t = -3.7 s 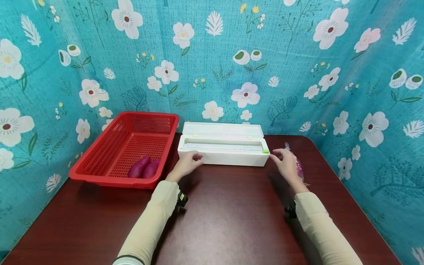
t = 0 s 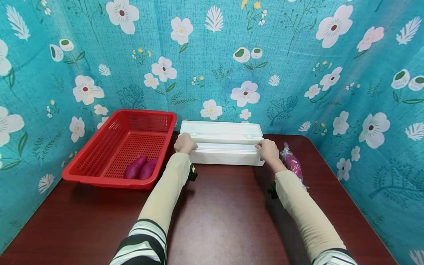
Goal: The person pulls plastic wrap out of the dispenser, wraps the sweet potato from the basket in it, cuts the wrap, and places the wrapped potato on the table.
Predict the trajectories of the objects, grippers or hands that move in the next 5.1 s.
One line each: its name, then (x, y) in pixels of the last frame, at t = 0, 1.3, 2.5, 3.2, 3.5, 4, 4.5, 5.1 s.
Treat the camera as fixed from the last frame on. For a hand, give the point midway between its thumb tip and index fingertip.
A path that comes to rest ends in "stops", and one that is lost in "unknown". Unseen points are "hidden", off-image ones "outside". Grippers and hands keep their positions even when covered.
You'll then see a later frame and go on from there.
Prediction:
clear plastic wrap sheet: (225, 146) (223, 141) (225, 133) (226, 129) (227, 127) (227, 125) (228, 124) (229, 121)
left hand: (196, 145) (194, 130) (192, 117) (191, 108) (191, 105) (191, 101) (190, 97) (190, 90)
right hand: (260, 146) (261, 139) (270, 124) (274, 115) (276, 112) (278, 108) (284, 103) (288, 96)

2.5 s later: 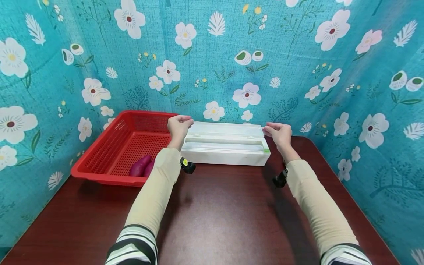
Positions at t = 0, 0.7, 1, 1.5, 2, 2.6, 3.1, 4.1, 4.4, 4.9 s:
clear plastic wrap sheet: (227, 133) (228, 129) (229, 127) (229, 125) (229, 124) (231, 120) (232, 122) (232, 169) (231, 183) (229, 193)
left hand: (195, 118) (194, 108) (194, 106) (194, 102) (193, 98) (193, 91) (193, 94) (186, 181) (186, 203) (187, 218)
right hand: (271, 125) (275, 115) (277, 113) (278, 108) (284, 104) (288, 97) (296, 101) (306, 177) (299, 201) (283, 219)

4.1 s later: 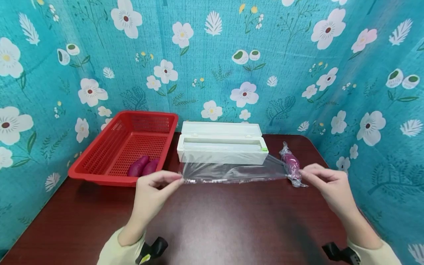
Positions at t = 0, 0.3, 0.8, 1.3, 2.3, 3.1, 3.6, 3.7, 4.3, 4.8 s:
clear plastic wrap sheet: (231, 167) (229, 181) (228, 191) (227, 196) (223, 196) stops
left hand: (185, 179) (185, 202) (187, 217) (189, 218) (187, 220) (164, 186) (147, 158) (146, 157) (143, 160) (141, 163)
right hand: (305, 173) (297, 198) (282, 216) (271, 214) (263, 216) stops

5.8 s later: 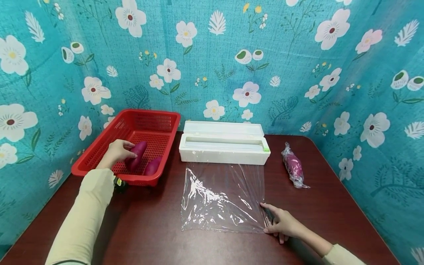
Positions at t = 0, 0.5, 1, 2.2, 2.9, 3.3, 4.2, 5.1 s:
purple sweet potato: (136, 156) (151, 137) (189, 146) (224, 194) (224, 198) stops
left hand: (139, 150) (152, 134) (191, 144) (227, 192) (228, 195) (225, 190) (193, 229) (193, 230)

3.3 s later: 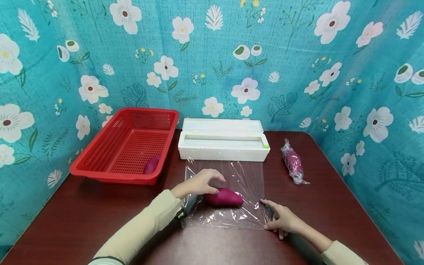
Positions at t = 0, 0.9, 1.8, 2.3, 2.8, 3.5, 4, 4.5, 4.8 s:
left hand: (224, 187) (193, 226) (193, 228) (194, 219) (195, 218) (197, 212) (197, 203) (198, 196) (201, 192)
right hand: (265, 213) (268, 213) (274, 226) (274, 221) (272, 215) (273, 206) (273, 202) (269, 198) (266, 197)

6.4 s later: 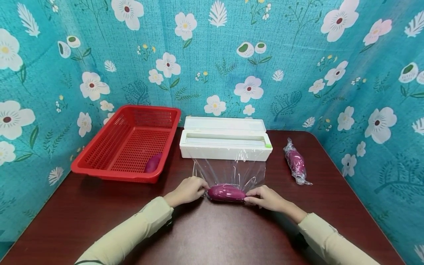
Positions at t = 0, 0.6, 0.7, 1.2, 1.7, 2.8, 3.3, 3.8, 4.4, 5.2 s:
purple sweet potato: (226, 194) (226, 192) (226, 191) (227, 188) (226, 184) (226, 173) (225, 170) stops
clear plastic wrap sheet: (227, 179) (227, 178) (227, 177) (227, 175) (226, 173) (226, 168) (225, 166) stops
left hand: (210, 191) (213, 196) (213, 195) (214, 191) (214, 185) (219, 173) (219, 169) (217, 167) (217, 167) (215, 163)
right hand: (249, 202) (249, 200) (249, 199) (245, 191) (245, 188) (241, 174) (240, 169) (239, 167) (238, 167) (243, 164)

